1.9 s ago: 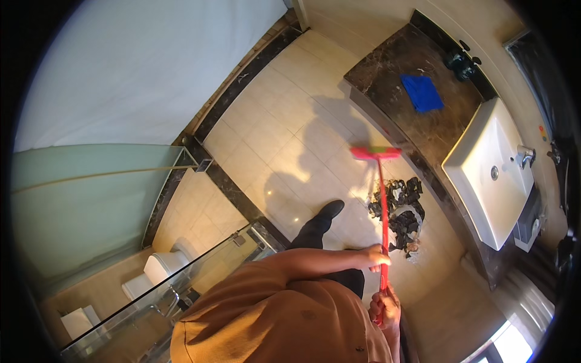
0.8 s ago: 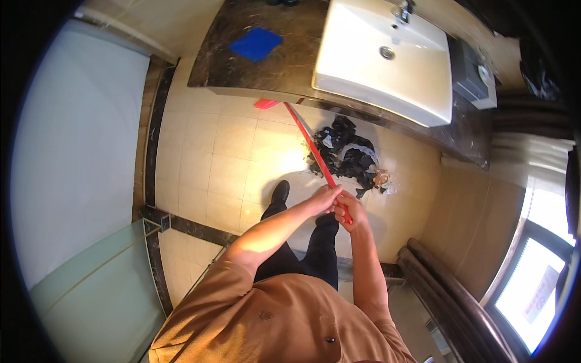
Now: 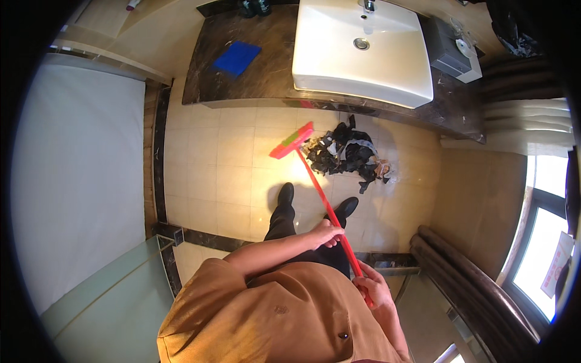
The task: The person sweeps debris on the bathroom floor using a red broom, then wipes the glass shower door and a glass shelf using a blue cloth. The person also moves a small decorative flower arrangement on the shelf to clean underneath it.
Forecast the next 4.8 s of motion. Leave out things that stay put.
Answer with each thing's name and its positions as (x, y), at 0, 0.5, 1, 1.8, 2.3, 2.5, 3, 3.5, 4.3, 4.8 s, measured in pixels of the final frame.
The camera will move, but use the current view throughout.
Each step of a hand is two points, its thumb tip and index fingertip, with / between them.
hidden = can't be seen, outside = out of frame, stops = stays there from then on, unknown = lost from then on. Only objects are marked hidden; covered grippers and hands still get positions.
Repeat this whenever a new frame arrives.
red broom: (318, 186) (292, 193) (357, 194) (385, 199) (377, 203) (376, 214) (402, 207) (379, 191) (399, 227) (418, 222)
pile of black scraps: (345, 152) (345, 152) (366, 158) (394, 161) (411, 167) (411, 167) (415, 165) (410, 168) stops
left hand: (344, 230)/(341, 236) (325, 219)/(324, 226) (381, 242)/(378, 248) (397, 243)/(393, 247) (389, 246)/(386, 251) (389, 246)/(387, 251) (409, 252)/(406, 258) (381, 210)/(381, 217) (384, 243)/(381, 249) (406, 233)/(403, 242)
right hand: (356, 280)/(355, 261) (342, 245)/(335, 237) (389, 283)/(385, 265) (400, 269)/(395, 263) (404, 273)/(396, 269) (404, 267)/(399, 268) (415, 283)/(409, 274) (388, 222)/(387, 227) (403, 279)/(397, 279) (421, 265)/(416, 268)

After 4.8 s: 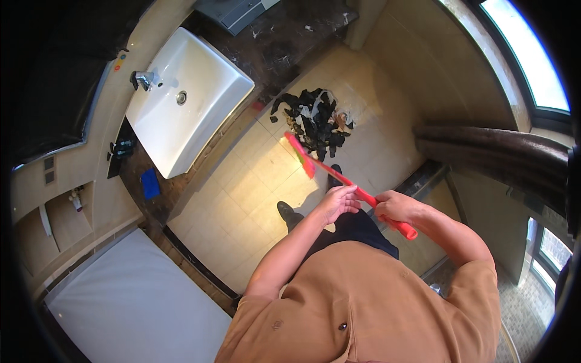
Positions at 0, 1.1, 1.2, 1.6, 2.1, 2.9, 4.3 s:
red broom: (338, 176) (338, 152) (340, 145) (323, 138) (366, 147) (333, 136) (320, 221)
pile of black scraps: (313, 121) (330, 110) (334, 108) (349, 107) (380, 119) (344, 123) (352, 191)
left hand: (352, 185)/(360, 193) (351, 177)/(358, 181) (351, 179)/(361, 181) (323, 176)/(326, 174) (323, 178)/(326, 176) (270, 171)/(276, 173) (289, 233)/(288, 233)
right hand: (378, 212)/(378, 216) (374, 202)/(364, 197) (377, 206)/(369, 202) (339, 163)/(342, 167) (375, 186)/(377, 190) (349, 169)/(351, 175) (295, 269)/(299, 251)

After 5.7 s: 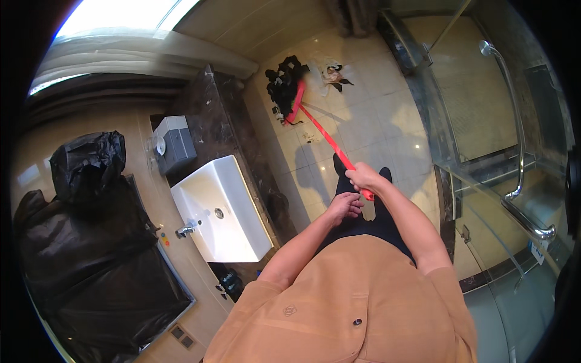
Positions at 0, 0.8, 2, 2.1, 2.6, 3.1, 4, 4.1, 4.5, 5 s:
red broom: (325, 134) (354, 170) (278, 138) (271, 138) (264, 123) (287, 66) (249, 57) (251, 56) (235, 64) (200, 83)
pile of black scraps: (285, 83) (274, 91) (247, 95) (245, 97) (282, 86) (282, 86) (272, 83) (271, 84) (271, 84) (257, 87)
crumpled white and orange wrapper: (334, 75) (334, 75) (334, 75) (334, 75) (334, 75) (334, 75) (297, 84) stops
left hand: (357, 194)/(360, 198) (391, 197)/(394, 205) (310, 149)/(310, 149) (307, 155)/(302, 149) (284, 158)/(274, 158) (227, 76)/(235, 83) (206, 74)/(213, 88) (206, 79)/(213, 89) (208, 84)/(213, 87) (175, 95)/(184, 107)
right hand: (348, 175)/(353, 181) (402, 231)/(404, 233) (301, 180)/(305, 184) (298, 177)/(301, 183) (283, 139)/(286, 142) (299, 82)/(303, 87) (258, 90)/(261, 90) (263, 84)/(266, 84) (244, 82)/(247, 82) (219, 109)/(222, 107)

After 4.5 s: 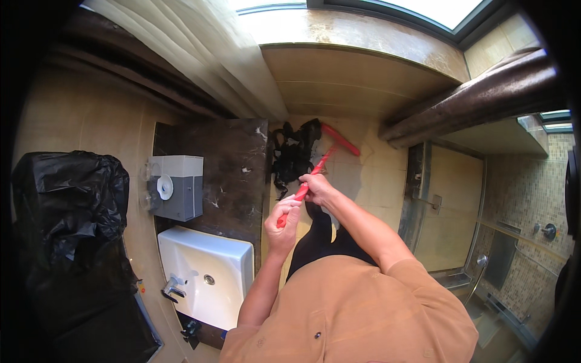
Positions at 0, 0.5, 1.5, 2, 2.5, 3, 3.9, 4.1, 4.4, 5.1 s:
red broom: (315, 171) (279, 188) (308, 161) (323, 207) (330, 261) (348, 260) (329, 222) (321, 215) (310, 206) (289, 193)
pile of black scraps: (294, 154) (291, 163) (295, 158) (298, 171) (296, 197) (292, 210) (275, 202) (273, 187) hidden hidden
crumpled white and orange wrapper: (320, 162) (320, 162) (320, 162) (320, 162) (320, 162) (320, 162) (293, 143) (287, 138) (281, 131) hidden
left hand: (297, 208)/(298, 212) (298, 262)/(285, 260) (345, 203)/(342, 209) (379, 290)/(369, 281) (378, 320)/(364, 316) (398, 320)/(385, 318) (389, 269)/(379, 267) (381, 262)/(372, 260) (366, 248)/(359, 245) (321, 220)/(318, 217)
right hand: (300, 177)/(304, 181) (271, 207)/(277, 211) (300, 189)/(307, 194) (325, 239)/(334, 244) (348, 284)/(356, 284) (377, 296)/(382, 295) (364, 252)/(369, 250) (355, 245)/(360, 243) (340, 235)/(348, 235) (349, 197)/(352, 200)

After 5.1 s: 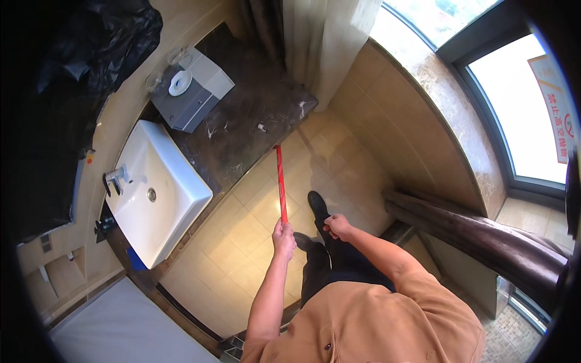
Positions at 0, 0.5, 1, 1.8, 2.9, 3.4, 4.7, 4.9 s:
red broom: (281, 177) (291, 167) (291, 183) (287, 223) (278, 189) (281, 202) (289, 253) (287, 254)
left hand: (288, 222)/(288, 217) (300, 202)/(301, 200) (303, 229)/(303, 236) (290, 304)/(290, 309) (286, 232)/(286, 238) (291, 260)/(292, 266) (293, 325)/(292, 327) (293, 322)/(295, 322)
right hand: (325, 222)/(325, 225) (326, 218)/(326, 221) (316, 230)/(316, 233) (300, 265)/(300, 268) (317, 240)/(318, 242) (313, 249)/(315, 251) (289, 266)/(296, 271) (291, 261)/(298, 265)

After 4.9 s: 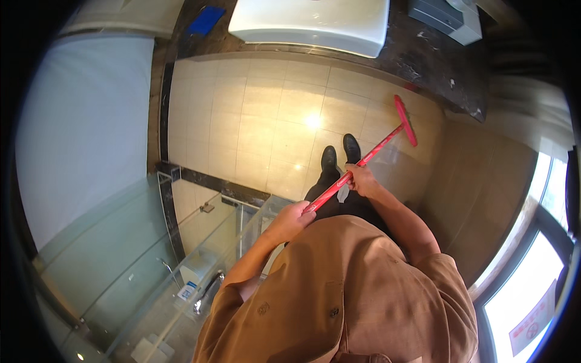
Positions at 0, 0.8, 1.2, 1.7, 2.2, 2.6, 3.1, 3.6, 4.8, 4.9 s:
red broom: (366, 159) (275, 163) (328, 142) (328, 140) (248, 174) (290, 148) (396, 141) (352, 149) (278, 184) (278, 184)
left hand: (314, 214)/(309, 216) (329, 192)/(331, 185) (336, 188)/(341, 185) (333, 177)/(338, 177) (275, 190)/(279, 190) (250, 196)/(255, 196) (250, 180)/(255, 181) (244, 131)/(250, 131) (195, 162)/(228, 183) (223, 166)/(246, 176)
right hand: (345, 165)/(347, 174) (304, 179)/(309, 183) (404, 145)/(409, 144) (418, 160)/(419, 158) (290, 179)/(295, 176) (356, 156)/(370, 153) (453, 185)/(468, 192) (357, 205)/(357, 215) (277, 173)/(276, 172) (286, 164)/(284, 164)

